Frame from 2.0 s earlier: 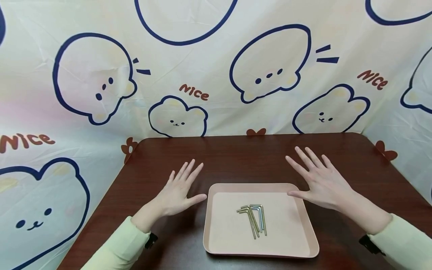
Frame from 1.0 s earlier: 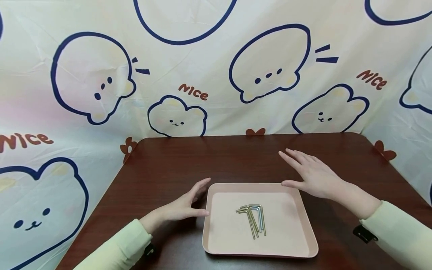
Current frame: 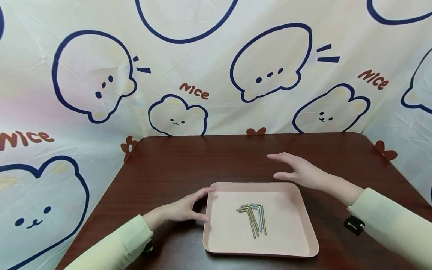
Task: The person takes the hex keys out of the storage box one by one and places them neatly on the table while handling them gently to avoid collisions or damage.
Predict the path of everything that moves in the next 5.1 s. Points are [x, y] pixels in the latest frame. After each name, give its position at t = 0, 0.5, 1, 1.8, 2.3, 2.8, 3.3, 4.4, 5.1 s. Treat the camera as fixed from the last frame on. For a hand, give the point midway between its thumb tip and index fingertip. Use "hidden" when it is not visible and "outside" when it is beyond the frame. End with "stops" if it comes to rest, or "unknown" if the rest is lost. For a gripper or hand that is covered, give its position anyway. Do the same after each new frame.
small gold hex key: [251, 221] [251, 221] [251, 221] [251, 221] [251, 221] [251, 221] [253, 225] [257, 222] [255, 213]
right hand: [266, 166] [259, 171] [251, 178] [240, 188] [238, 200] [239, 214] [238, 216] [244, 210] [240, 204]

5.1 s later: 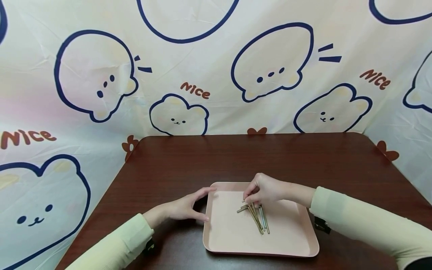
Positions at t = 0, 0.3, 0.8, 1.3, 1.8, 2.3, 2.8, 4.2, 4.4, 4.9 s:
small gold hex key: [255, 212] [252, 202] [249, 194] [247, 181] [242, 167] [238, 162] [235, 161] [234, 170] stops
right hand: [241, 203] [239, 195] [235, 186] [234, 174] [230, 159] [227, 154] [224, 154] [224, 166] stops

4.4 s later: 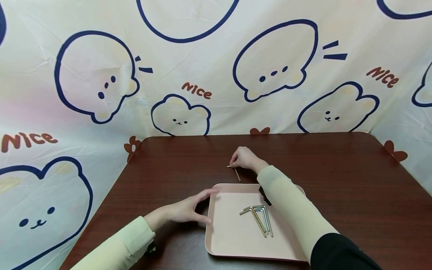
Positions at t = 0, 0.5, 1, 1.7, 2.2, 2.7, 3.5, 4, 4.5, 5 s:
right hand: [226, 166] [226, 165] [226, 163] [233, 155] [238, 154] [237, 166] [234, 186] [238, 200] [245, 215] [243, 213]

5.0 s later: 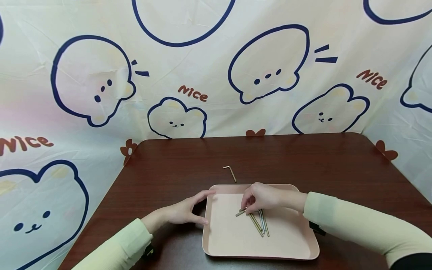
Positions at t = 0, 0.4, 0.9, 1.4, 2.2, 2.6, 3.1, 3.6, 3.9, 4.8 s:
long gold hex key: [254, 221] [254, 221] [256, 223] [256, 224] [255, 215] [254, 207] [252, 197] [251, 189] [251, 182] [248, 165]
right hand: [240, 213] [239, 214] [238, 217] [239, 216] [240, 206] [237, 198] [236, 189] [236, 181] [236, 174] [236, 156]

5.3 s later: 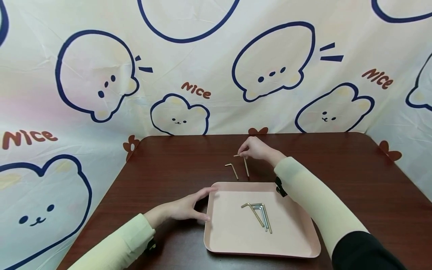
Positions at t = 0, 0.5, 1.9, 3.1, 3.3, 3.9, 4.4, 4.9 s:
right hand: [235, 155] [234, 160] [239, 155] [243, 157] [244, 162] [245, 184] [244, 203] [244, 209]

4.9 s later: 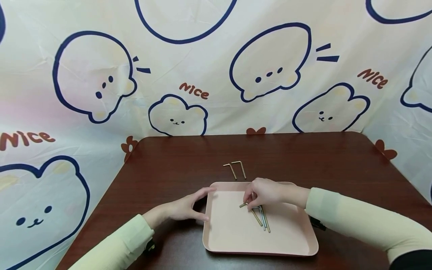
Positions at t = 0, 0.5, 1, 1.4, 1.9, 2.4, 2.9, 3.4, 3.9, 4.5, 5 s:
gold hex key: [254, 213] [255, 213] [256, 213] [256, 217] [257, 211] [255, 203] [256, 194] [256, 180] [255, 169] [255, 161] [253, 162]
right hand: [242, 209] [241, 209] [241, 208] [242, 208] [241, 204] [240, 195] [241, 186] [242, 174] [242, 162] [244, 155] [244, 155]

